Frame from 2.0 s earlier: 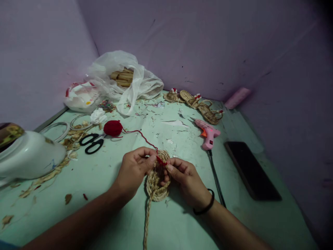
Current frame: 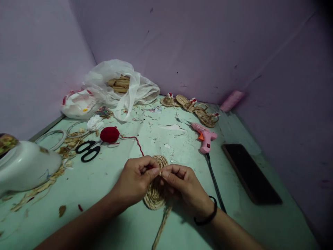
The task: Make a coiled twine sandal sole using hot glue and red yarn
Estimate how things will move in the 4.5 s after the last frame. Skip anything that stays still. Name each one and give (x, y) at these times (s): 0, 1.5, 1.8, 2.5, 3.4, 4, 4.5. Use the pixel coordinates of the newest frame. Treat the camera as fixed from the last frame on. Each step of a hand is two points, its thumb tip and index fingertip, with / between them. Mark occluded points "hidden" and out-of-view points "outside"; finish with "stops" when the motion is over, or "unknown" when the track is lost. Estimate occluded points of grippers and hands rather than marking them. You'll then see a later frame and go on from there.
black-handled scissors: (92, 149) hidden (122, 148) (126, 144) (168, 186) (164, 190) (138, 175)
length of braided twine: (164, 221) (176, 206) (176, 204) (176, 204) (172, 171) (166, 175) (163, 212)
right hand: (161, 173)/(161, 179) (177, 156)/(177, 161) (181, 154)/(179, 160) (175, 157)/(173, 163) (172, 169)/(173, 176) (173, 177)/(172, 185) (151, 158)/(151, 163)

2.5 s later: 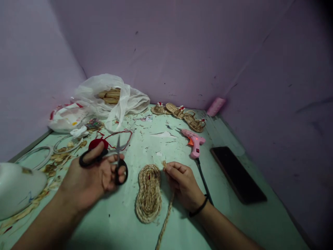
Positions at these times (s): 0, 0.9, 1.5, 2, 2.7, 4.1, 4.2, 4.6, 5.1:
black-handled scissors: (114, 158) (159, 196) (154, 201) (122, 188) (124, 183) (88, 185) stops
length of braided twine: (168, 214) (162, 180) (157, 185) (153, 225) (151, 210) (160, 200) (161, 200) (162, 194) (154, 154)
left hand: (108, 143)/(121, 155) (159, 210)/(162, 209) (156, 214)/(157, 221) (132, 207)/(134, 205) (122, 199)/(134, 195) (83, 145)/(88, 149) (91, 146)/(96, 149) (103, 151)/(106, 152) (63, 128)/(68, 129)
right hand: (164, 166)/(164, 172) (162, 179)/(164, 185) (164, 186)/(163, 194) (141, 169)/(141, 174) (143, 170)/(142, 171) (151, 151)/(153, 158) (153, 149)/(155, 157) (154, 149)/(155, 156) (152, 151)/(156, 159)

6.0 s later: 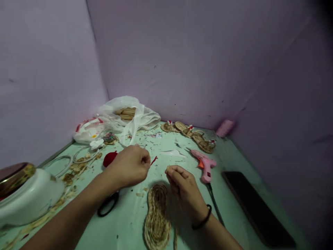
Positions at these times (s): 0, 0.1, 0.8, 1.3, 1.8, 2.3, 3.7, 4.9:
length of braided twine: (175, 231) (177, 236) (177, 238) (178, 237) (192, 243) (194, 247) outside (183, 238)
left hand: (146, 167)/(145, 172) (148, 171)/(149, 177) (150, 180)/(148, 186) (162, 175)/(168, 171) (161, 176)/(159, 183) (161, 175)/(156, 183) (160, 170)/(158, 177) (164, 188)/(158, 194)
right hand: (167, 169)/(167, 176) (167, 169)/(167, 173) (169, 169)/(168, 172) (164, 175)/(165, 179) (163, 177)/(162, 189) (164, 182)/(160, 190) (161, 184)/(161, 194) (165, 185)/(170, 194)

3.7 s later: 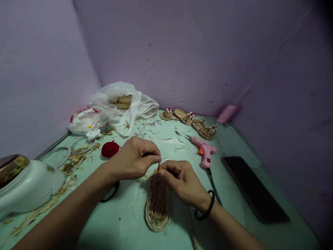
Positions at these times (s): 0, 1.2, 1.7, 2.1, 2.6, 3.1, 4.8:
ball of red yarn with loose strand: (110, 149) (110, 150) (109, 151) (109, 150) (109, 150) (108, 150) (122, 156)
length of braided twine: (191, 231) (181, 219) (172, 217) (170, 218) (171, 217) (167, 210) hidden
left hand: (157, 157)/(155, 164) (162, 174)/(156, 181) (169, 161)/(170, 164) (165, 157)/(162, 163) (161, 156)/(156, 160) (160, 165)/(160, 168) (170, 170)/(171, 169)
right hand: (159, 171)/(160, 180) (163, 172)/(168, 180) (170, 158)/(172, 168) (164, 163)/(161, 169) (169, 156)/(166, 162) (166, 151)/(164, 152) (120, 102)/(127, 104)

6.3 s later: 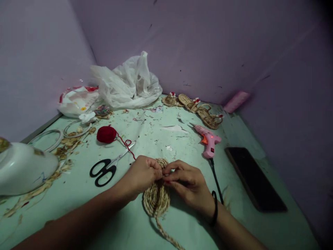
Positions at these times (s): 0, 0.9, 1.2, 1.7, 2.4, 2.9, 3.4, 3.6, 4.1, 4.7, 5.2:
length of braided twine: (158, 224) (151, 223) (151, 228) (152, 225) (152, 225) (155, 223) (170, 225) (170, 226) (165, 219) stops
left hand: (162, 175)/(162, 178) (146, 181)/(138, 192) (160, 186)/(154, 193) (164, 157)/(165, 164) (155, 179)/(157, 184) (162, 174)/(170, 172) (160, 175)/(162, 177) (159, 174)/(162, 181) (154, 173)/(157, 176) (152, 179)/(152, 181) (159, 178)/(153, 188)
right hand: (168, 180)/(163, 184) (159, 181)/(167, 179) (161, 182)/(159, 189) (159, 177)/(165, 179) (161, 182)/(168, 182) (163, 184)/(172, 188) (167, 180)/(168, 186) (168, 178)/(165, 184) (166, 175)/(169, 181) (167, 174)/(174, 179) (174, 169)/(179, 175)

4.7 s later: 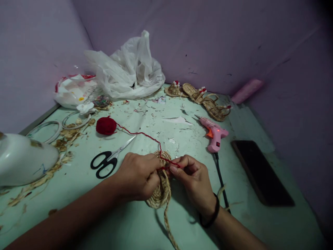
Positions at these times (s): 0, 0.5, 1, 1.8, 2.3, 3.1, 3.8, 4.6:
black-handled scissors: (110, 160) (110, 160) (110, 160) (110, 160) (110, 160) (110, 160) (120, 151) (138, 176)
ball of red yarn with loose strand: (106, 126) (105, 126) (106, 126) (97, 130) (85, 139) (84, 138) (87, 138) (91, 137)
length of braided twine: (166, 214) (167, 214) (176, 214) (167, 238) outside (175, 235) (180, 214) (179, 219)
left hand: (154, 172)/(154, 174) (161, 171)/(155, 182) (159, 182)/(155, 194) (175, 193)/(174, 185) (175, 190)/(172, 180) (106, 162)/(107, 159) (100, 175)/(111, 166) (154, 194)/(148, 177)
right hand: (170, 168)/(178, 172) (178, 162)/(183, 169) (179, 163)/(185, 172) (182, 164)/(176, 165) (180, 164)/(176, 153) (174, 179)/(173, 165) (183, 171)/(182, 158) (181, 168)/(184, 158)

